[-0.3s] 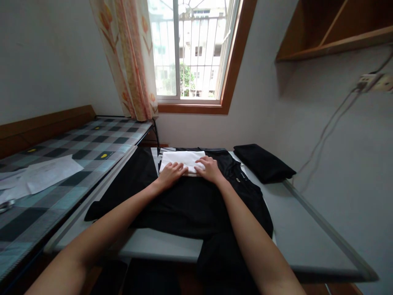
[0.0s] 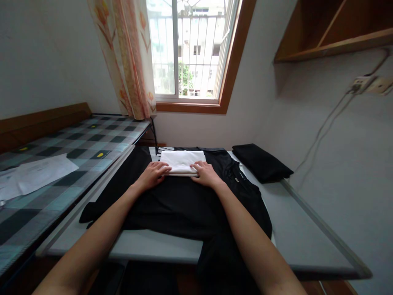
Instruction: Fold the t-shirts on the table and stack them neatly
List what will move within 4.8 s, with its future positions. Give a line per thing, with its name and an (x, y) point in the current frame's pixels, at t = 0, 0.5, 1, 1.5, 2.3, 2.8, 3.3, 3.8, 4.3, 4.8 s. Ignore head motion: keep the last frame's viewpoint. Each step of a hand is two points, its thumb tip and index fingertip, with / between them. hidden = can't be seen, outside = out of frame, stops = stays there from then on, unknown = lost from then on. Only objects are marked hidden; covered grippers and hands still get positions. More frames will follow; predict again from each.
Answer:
white t-shirt: (182, 161) (182, 161) (179, 158) (179, 182) stops
left hand: (164, 175)/(172, 170) (161, 174)/(169, 168) (152, 154)/(151, 147) (161, 164)/(164, 161) (173, 174)/(171, 164) (169, 172)/(169, 165) (179, 183)/(180, 170) (178, 181)/(180, 170) stops
right hand: (192, 179)/(190, 167) (200, 173)/(195, 167) (203, 151)/(201, 145) (195, 164)/(194, 160) (186, 172)/(193, 162) (203, 162)/(201, 160) (184, 172)/(185, 164) stops

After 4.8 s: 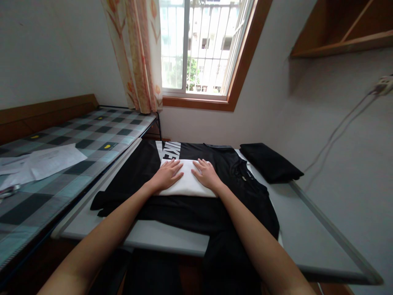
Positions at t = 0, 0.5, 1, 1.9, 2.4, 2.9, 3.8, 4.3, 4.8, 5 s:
white t-shirt: (187, 178) (187, 178) (187, 178) (187, 178) (187, 178) (187, 178) (186, 177) (186, 176) (187, 176) (188, 146)
left hand: (183, 174)/(184, 165) (183, 174)/(184, 165) (183, 174)/(183, 165) (183, 174)/(183, 165) (183, 174)/(184, 165) (183, 174)/(184, 165) (165, 164)/(161, 167) (166, 162)/(164, 162) (166, 166)/(165, 164) (161, 151)/(160, 148)

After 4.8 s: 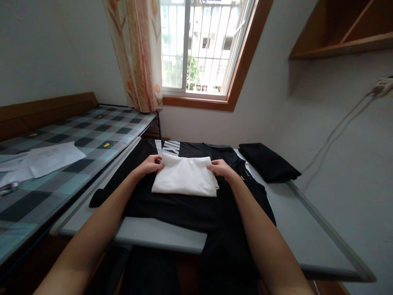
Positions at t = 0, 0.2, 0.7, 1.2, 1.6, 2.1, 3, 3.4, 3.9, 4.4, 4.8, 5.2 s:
white t-shirt: (185, 175) (187, 145) (187, 160) stops
left hand: (165, 165)/(164, 162) (161, 150)/(159, 147) (160, 163)/(164, 166) (172, 173)/(176, 172) (169, 173)/(172, 173) (174, 169)/(173, 168) (178, 173)/(181, 164) (178, 173)/(181, 164) (178, 173)/(180, 164) (177, 170)/(179, 162) (172, 167)/(173, 161) (171, 166)/(169, 158)
right hand: (206, 166)/(206, 168) (212, 149)/(210, 146) (214, 163)/(209, 163) (203, 172)/(199, 169) (200, 171)/(201, 173) (198, 169)/(200, 173) (198, 168)/(200, 172) (200, 165)/(201, 166) (198, 167)/(198, 162) stops

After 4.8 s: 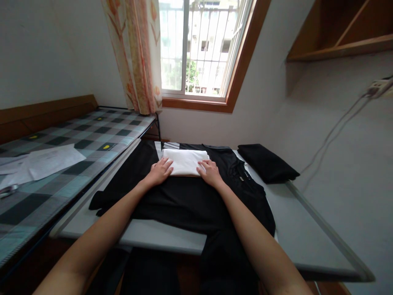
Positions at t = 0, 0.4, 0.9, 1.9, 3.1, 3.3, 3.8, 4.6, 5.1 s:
white t-shirt: (186, 162) (186, 162) (186, 162) (186, 162) (186, 159) (184, 155) (285, 147) (268, 157) (268, 158)
left hand: (172, 168)/(173, 162) (171, 167)/(168, 159) (165, 163)/(164, 158) (166, 161)/(165, 156) (174, 166)/(176, 165) (164, 156)/(168, 157) (174, 168)/(174, 171) (177, 174)/(178, 172) (180, 177)/(177, 165)
right hand: (198, 168)/(198, 163) (197, 168)/(198, 163) (198, 169)/(197, 163) (198, 168)/(198, 163) (189, 165)/(183, 160) (197, 153)/(193, 147) (269, 126)/(277, 129) (235, 157)/(239, 152) (213, 172)/(216, 165)

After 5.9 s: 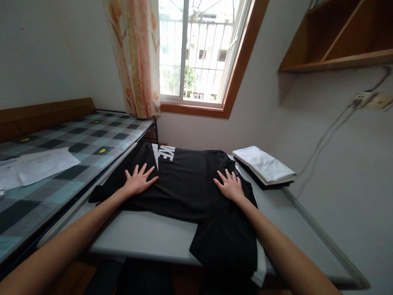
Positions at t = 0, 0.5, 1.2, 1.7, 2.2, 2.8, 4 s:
black Nike t-shirt: (189, 185) (187, 179) (187, 176) (188, 176) stops
left hand: (157, 178)/(154, 167) (156, 178)/(156, 168) (153, 172)/(151, 164) (136, 170)/(132, 165) (127, 168)/(118, 173) (123, 177)/(113, 185) (112, 182)/(110, 175)
right hand: (214, 179)/(218, 171) (215, 176)/(218, 169) (216, 176)/(221, 169) (224, 178)/(227, 171) (233, 180)/(234, 174) (234, 181)/(234, 177) (245, 183)/(252, 190)

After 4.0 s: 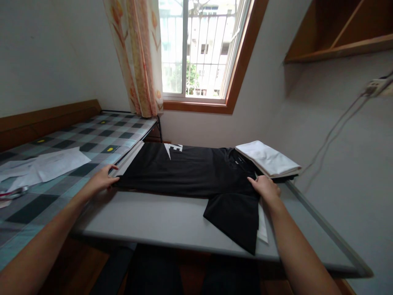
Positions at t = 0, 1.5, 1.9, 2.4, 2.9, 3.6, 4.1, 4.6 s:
left hand: (121, 177)/(118, 171) (176, 168)/(174, 159) (175, 165)/(174, 158) (181, 173)/(182, 165) stops
right hand: (248, 177)/(255, 184) (223, 172)/(226, 164) (227, 167)/(227, 164) (226, 171)/(227, 165) stops

